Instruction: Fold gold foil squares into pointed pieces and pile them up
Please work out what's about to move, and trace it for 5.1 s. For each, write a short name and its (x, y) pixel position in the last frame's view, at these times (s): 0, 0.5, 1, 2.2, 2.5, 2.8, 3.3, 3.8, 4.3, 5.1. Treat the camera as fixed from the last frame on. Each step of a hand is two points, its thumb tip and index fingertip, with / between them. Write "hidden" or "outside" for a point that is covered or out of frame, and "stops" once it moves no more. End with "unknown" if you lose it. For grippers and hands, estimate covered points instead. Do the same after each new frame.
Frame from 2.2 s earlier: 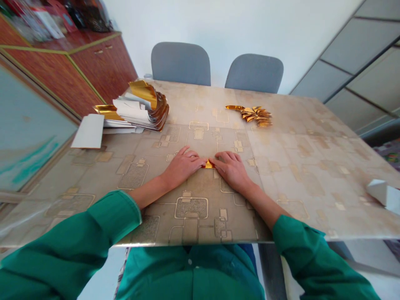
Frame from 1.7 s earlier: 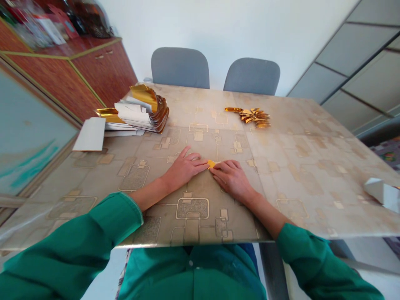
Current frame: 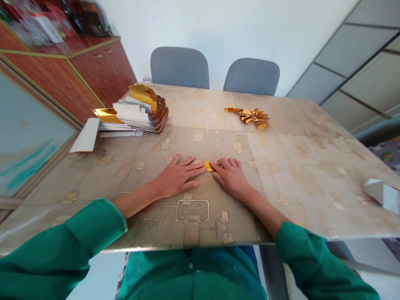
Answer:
left hand: (199, 184)/(208, 169) (201, 172)/(207, 171) (204, 166)/(204, 168) (210, 170)/(211, 171) (208, 169)/(211, 167) (209, 165)/(209, 160) (210, 167)/(209, 170) (213, 168)/(209, 165) (213, 167)/(210, 165) (209, 168)/(211, 165)
right hand: (213, 173)/(209, 164) (212, 171)/(209, 165) (209, 174)/(209, 166) (214, 169)/(214, 173) (218, 169)/(217, 171) (218, 167)/(221, 172) (217, 166)/(218, 170) (211, 175)/(215, 176) (209, 173)/(213, 162) (214, 169)/(211, 165)

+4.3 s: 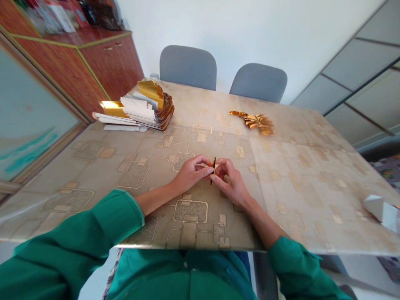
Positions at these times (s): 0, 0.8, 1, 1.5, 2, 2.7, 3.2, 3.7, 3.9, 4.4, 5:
folded gold foil piece: (213, 170) (213, 174) (213, 174) (214, 179) (215, 180) (214, 180) (215, 182) (214, 180) (215, 181) (209, 175) (214, 167)
right hand: (211, 176)/(215, 165) (215, 171)/(212, 167) (215, 170)/(212, 167) (215, 170)/(212, 168) (215, 168)/(214, 172) (217, 172)/(213, 172) (215, 170)/(212, 175) (216, 172)/(213, 172) (218, 171)/(215, 173) (213, 175)/(216, 168) (219, 171)/(220, 165)

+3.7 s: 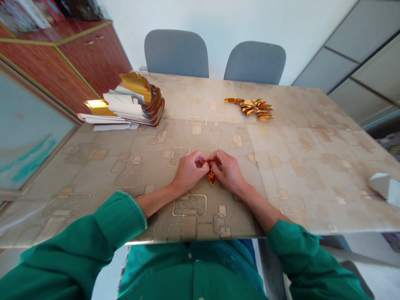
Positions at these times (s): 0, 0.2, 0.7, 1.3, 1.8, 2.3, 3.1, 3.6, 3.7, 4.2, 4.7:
folded gold foil piece: (211, 172) (213, 173) (205, 167) (210, 159) (211, 159) (211, 159) (211, 158) stops
left hand: (207, 164)/(207, 165) (207, 165)/(209, 163) (206, 160)/(203, 159) (207, 160)/(204, 159) (206, 163)/(204, 162) (205, 162)/(204, 158) (205, 162)/(203, 158) (203, 158)/(202, 157) (205, 159)/(203, 158) (203, 158)/(202, 156) (209, 158)/(205, 155)
right hand: (212, 164)/(210, 164) (214, 163)/(212, 165) (209, 167)/(212, 160) (215, 162)/(217, 156) (220, 161)/(217, 158) (220, 161)/(218, 157) (221, 161)/(219, 159) (221, 161)/(220, 155) (221, 160)/(218, 158) (223, 160)/(220, 154) (225, 158)/(222, 156)

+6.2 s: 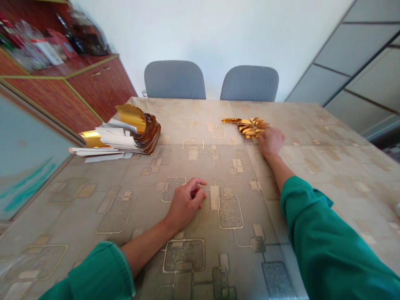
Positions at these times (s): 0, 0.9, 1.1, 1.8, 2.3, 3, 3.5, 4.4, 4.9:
gold foil sheet with white back: (132, 116) (132, 116) (132, 116) (132, 116) (128, 111) (122, 104) (150, 136) (207, 201) (209, 210)
left hand: (202, 190)/(206, 187) (203, 191)/(207, 189) (203, 191)/(207, 189) (187, 167)/(197, 163) unknown
right hand: (263, 135)/(261, 136) (258, 129)/(257, 130) (258, 130)/(257, 129) (256, 166)/(255, 167) (235, 180)/(234, 181) (234, 181)/(233, 183) (231, 184)/(223, 177) (214, 213)/(202, 213) (219, 237)/(203, 233)

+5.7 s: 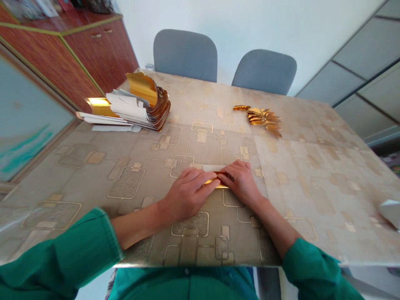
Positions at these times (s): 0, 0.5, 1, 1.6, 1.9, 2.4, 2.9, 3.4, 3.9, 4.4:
left hand: (209, 188)/(219, 182) (218, 208)/(222, 184) (218, 211)/(222, 186) (217, 215)/(223, 186) (217, 214)/(223, 187) (217, 212)/(223, 186) (208, 210)/(218, 188) (200, 205)/(209, 190) (203, 203)/(210, 190) (201, 199)/(209, 191)
right hand: (218, 175)/(220, 178) (221, 170)/(221, 172) (221, 167)/(224, 172) (221, 166)/(225, 171) (221, 165)/(224, 170) (227, 191)/(219, 184) (230, 195)/(222, 186) (232, 197)/(222, 187) (222, 184)/(215, 177) (223, 184)/(219, 180)

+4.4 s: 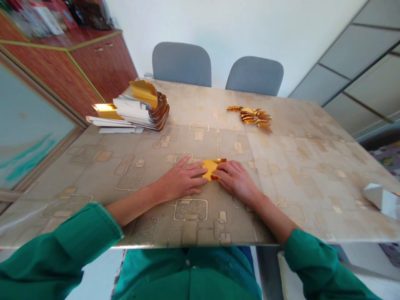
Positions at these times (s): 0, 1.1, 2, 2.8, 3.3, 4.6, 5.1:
left hand: (200, 190)/(207, 183) (208, 177)/(206, 178) (208, 169)/(209, 163) (208, 169)/(208, 166) (211, 180)/(217, 173) (211, 190)/(217, 173) (203, 192)/(211, 174)
right hand: (220, 176)/(215, 173) (221, 177)/(220, 180) (221, 167)/(221, 169) (220, 166)/(223, 168) (220, 166)/(222, 166) (214, 186)/(213, 167) (217, 189)/(216, 169)

